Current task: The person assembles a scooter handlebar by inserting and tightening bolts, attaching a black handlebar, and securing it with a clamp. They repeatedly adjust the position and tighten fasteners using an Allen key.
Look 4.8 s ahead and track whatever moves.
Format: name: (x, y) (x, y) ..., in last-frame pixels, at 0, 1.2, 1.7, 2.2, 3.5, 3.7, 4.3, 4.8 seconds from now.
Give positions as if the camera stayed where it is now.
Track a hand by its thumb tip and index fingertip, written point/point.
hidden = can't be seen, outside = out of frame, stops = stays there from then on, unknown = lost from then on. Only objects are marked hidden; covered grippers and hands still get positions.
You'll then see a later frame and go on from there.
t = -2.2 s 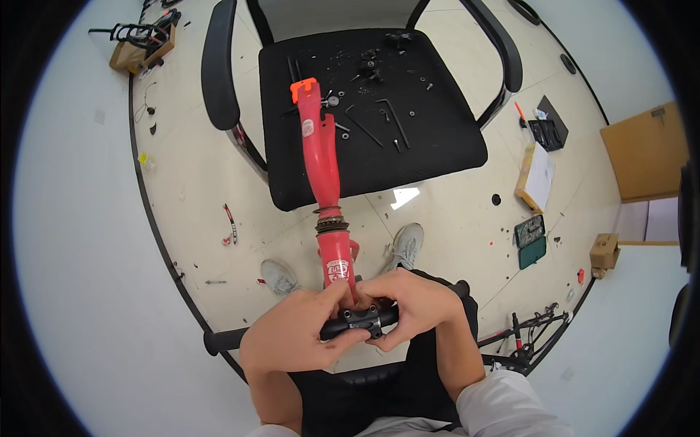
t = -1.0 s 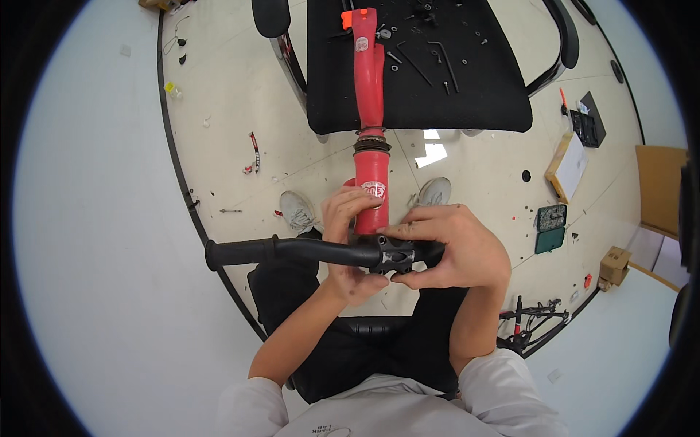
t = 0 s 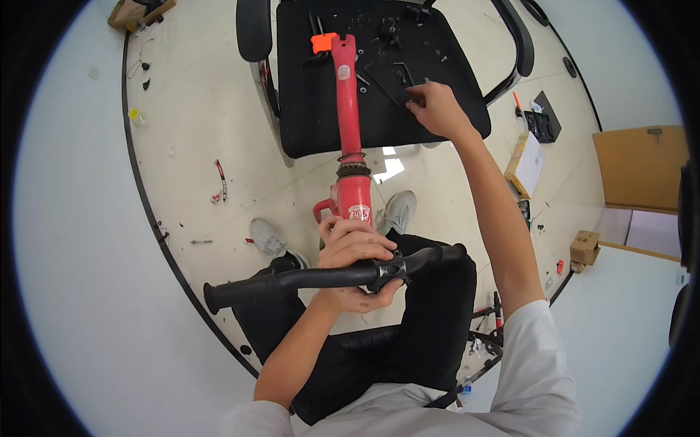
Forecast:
black handlebar: (372, 272) (356, 279) (365, 279) (367, 282) (386, 270) (383, 271) (387, 258) (386, 253)
black handlebar clamp plate: (392, 270) (379, 280) (385, 279) (386, 284) (406, 263) (407, 265) (406, 257) (406, 255)
small metal bolt: hidden (375, 254) (376, 260) hidden (395, 252) (397, 253) (392, 250) (388, 248)
small metal bolt: (402, 80) (402, 80) (402, 80) (402, 80) (402, 80) (408, 107) (424, 261) (415, 262)
left hand: (391, 280)/(385, 258) (390, 288)/(376, 255) (397, 294)/(377, 251) (397, 299)/(379, 255) (391, 289)/(383, 250) (387, 290)/(381, 253) (394, 276)/(383, 243) (394, 273)/(378, 246)
right hand: (412, 103)/(409, 93) (394, 259)/(389, 245) (391, 266)/(387, 252) (381, 271)/(382, 255) (401, 87)/(411, 88) (402, 74)/(410, 70) (440, 268)/(438, 260) (427, 268)/(420, 263)

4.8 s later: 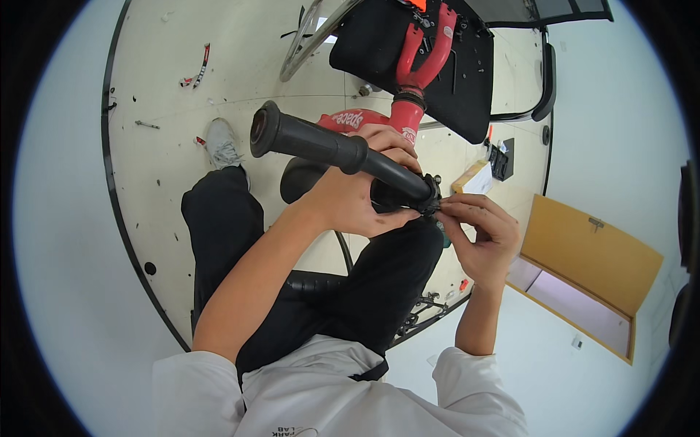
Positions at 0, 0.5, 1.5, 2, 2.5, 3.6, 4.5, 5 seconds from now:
left hand: (409, 210)/(415, 176) (409, 212)/(414, 174) (409, 206)/(418, 166) (404, 189)/(404, 166) (401, 184)/(401, 161) (402, 190)/(401, 158) (408, 192)/(402, 163) (405, 192)/(399, 165)
right hand: (443, 215)/(444, 206) (438, 212)/(440, 206) (418, 214)/(431, 174) (400, 208)/(420, 174) (404, 205)/(422, 172) (412, 213)/(431, 179) (425, 217)/(425, 166) (419, 211)/(427, 167)

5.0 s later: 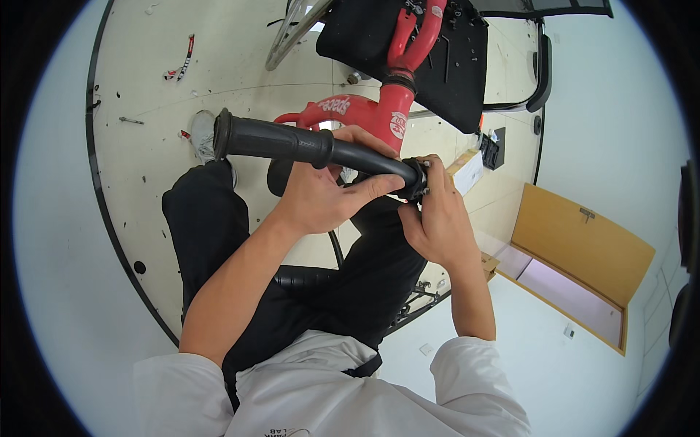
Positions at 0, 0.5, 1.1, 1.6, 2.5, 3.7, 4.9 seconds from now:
black handlebar: (400, 172) (402, 174) (401, 172) (401, 180) (394, 198) (396, 192) (398, 188)
black handlebar clamp plate: (421, 179) (424, 182) (421, 179) (420, 185) (417, 201) (419, 197) (423, 193)
small metal bolt: (425, 163) (428, 165) (424, 162) (421, 171) (414, 187) hidden hidden
small metal bolt: (423, 191) (427, 195) (424, 189) (422, 196) (412, 215) (415, 210) (421, 205)
thin black Allen key: hidden hidden hidden hidden (425, 60) (485, 200) (481, 192)
left hand: (396, 187)/(390, 158) (396, 188)/(394, 160) (395, 187)/(389, 157) (404, 209)/(417, 168) (398, 224)/(410, 186) (400, 219)/(413, 176) (403, 219)/(409, 158)
right hand: (410, 205)/(418, 160) (413, 209)/(417, 163) (412, 205)/(413, 163) (405, 208)/(414, 156) (426, 58)/(430, 55) (436, 193)/(443, 182) (436, 185)/(446, 175)

